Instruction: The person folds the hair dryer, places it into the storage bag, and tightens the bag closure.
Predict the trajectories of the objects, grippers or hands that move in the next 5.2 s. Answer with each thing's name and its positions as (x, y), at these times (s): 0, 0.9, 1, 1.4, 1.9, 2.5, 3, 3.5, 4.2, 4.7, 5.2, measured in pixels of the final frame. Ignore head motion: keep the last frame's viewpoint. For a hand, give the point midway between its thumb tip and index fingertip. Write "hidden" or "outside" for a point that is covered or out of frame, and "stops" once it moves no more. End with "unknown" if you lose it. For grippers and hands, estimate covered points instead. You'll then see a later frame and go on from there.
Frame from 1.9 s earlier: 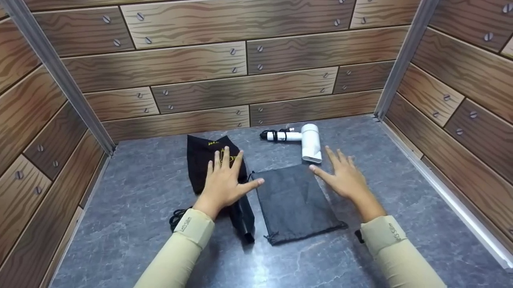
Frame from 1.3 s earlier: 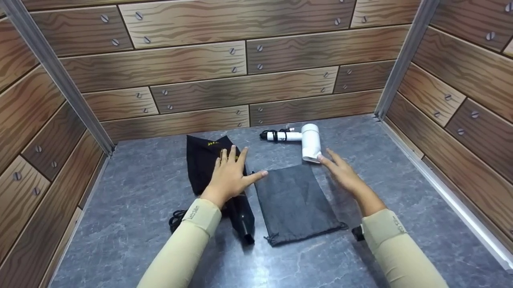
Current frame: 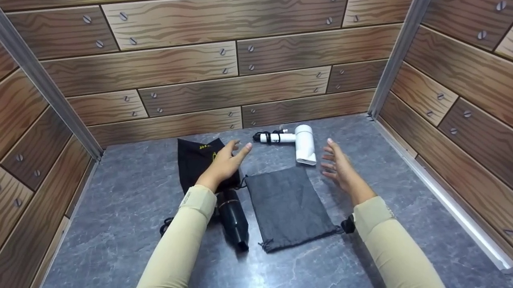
left hand: (254, 146) (270, 140) (271, 139) (274, 134) (278, 131) (276, 134) (275, 136) (269, 141) (273, 150) (270, 150) (269, 146)
right hand: (332, 148) (320, 149) (320, 148) (316, 148) (313, 147) (310, 150) (312, 147) (310, 147) (311, 146) (308, 153) (308, 150)

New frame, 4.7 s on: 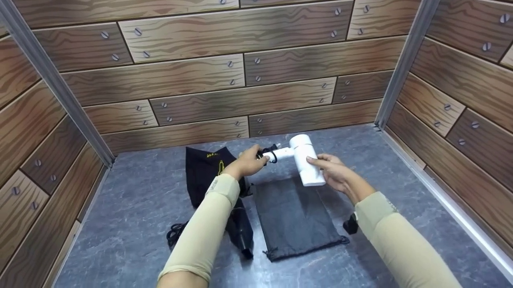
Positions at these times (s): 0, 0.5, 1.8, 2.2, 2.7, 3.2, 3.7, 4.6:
white folding hair dryer: (301, 157) (300, 154) (306, 150) (324, 157) (340, 161) (339, 165) (339, 169) (336, 174)
gray drawstring storage bag: (295, 216) (295, 216) (295, 216) (295, 216) (295, 216) (295, 216) (295, 212) (296, 203)
left hand: (275, 159) (274, 155) (294, 162) (300, 173) (311, 224) (293, 251) (292, 243) (290, 196)
right hand: (313, 162) (313, 159) (321, 153) (339, 157) (356, 162) (356, 165) (356, 168) (352, 179)

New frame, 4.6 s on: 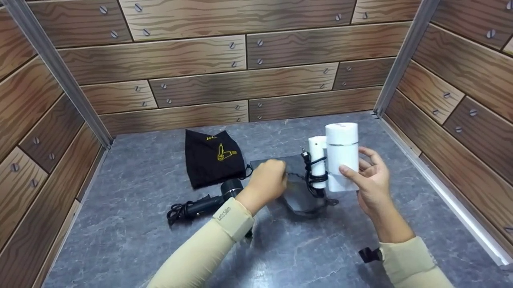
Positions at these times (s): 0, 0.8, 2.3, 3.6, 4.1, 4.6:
white folding hair dryer: (336, 158) (326, 165) (309, 179) (308, 178) (304, 181) (307, 186)
gray drawstring storage bag: (296, 186) (296, 181) (287, 163) stops
left hand: (290, 178) (291, 168) (290, 165) (295, 167) stops
right hand: (352, 162) (342, 175) (322, 189) (317, 184) (308, 188) (315, 194)

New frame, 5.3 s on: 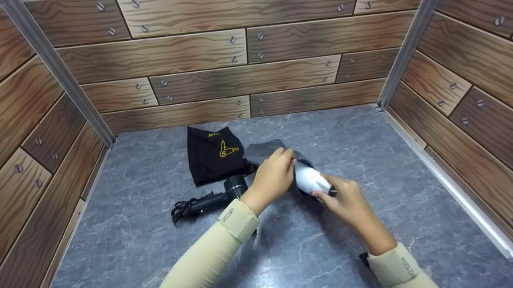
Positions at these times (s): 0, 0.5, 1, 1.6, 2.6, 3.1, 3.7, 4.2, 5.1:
white folding hair dryer: (309, 179) (305, 174) (303, 174) (299, 178) hidden hidden (297, 179) (298, 176) (291, 174)
left hand: (301, 165) (303, 164) (303, 164) (297, 162) (303, 171) (298, 176) (294, 174) (291, 170) (265, 169)
right hand: (322, 187) (313, 179) (308, 180) (315, 179) (304, 177) (311, 177) (325, 185) (333, 183) (344, 167)

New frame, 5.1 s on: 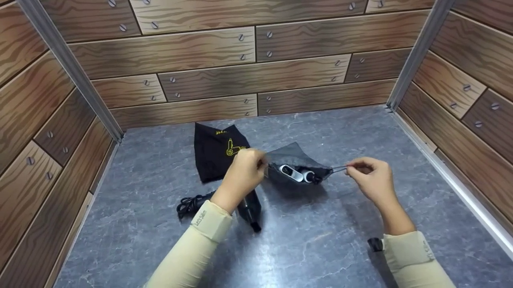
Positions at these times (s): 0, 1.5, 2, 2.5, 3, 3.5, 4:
white folding hair dryer: (297, 174) (300, 161) (302, 159) (308, 171) hidden hidden hidden
gray drawstring storage bag: (295, 163) (298, 171) (300, 171) (301, 176) (295, 166) (294, 163) (293, 161)
left hand: (271, 168) (255, 156) (245, 158) (249, 171) (250, 180) (254, 187) (264, 189)
right hand: (351, 168) (373, 154) (385, 156) (384, 176) (376, 191) (347, 195) (305, 200)

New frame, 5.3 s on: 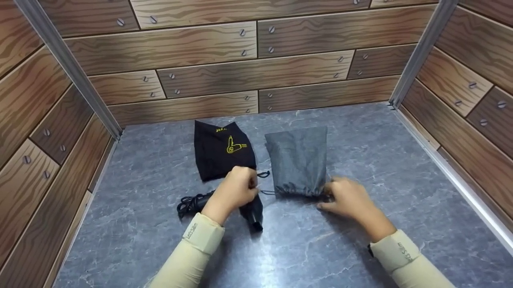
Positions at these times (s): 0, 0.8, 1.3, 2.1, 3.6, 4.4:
gray drawstring storage bag: (298, 162) (300, 159) (291, 158) stops
dark teal hair dryer: (250, 207) (250, 207) (250, 207) (250, 207) (242, 197) (241, 178)
left hand: (263, 190) (253, 185) (238, 180) (253, 181) (232, 199) (234, 178)
right hand: (328, 204) (351, 188) (381, 183) (337, 192) (291, 200) (285, 186)

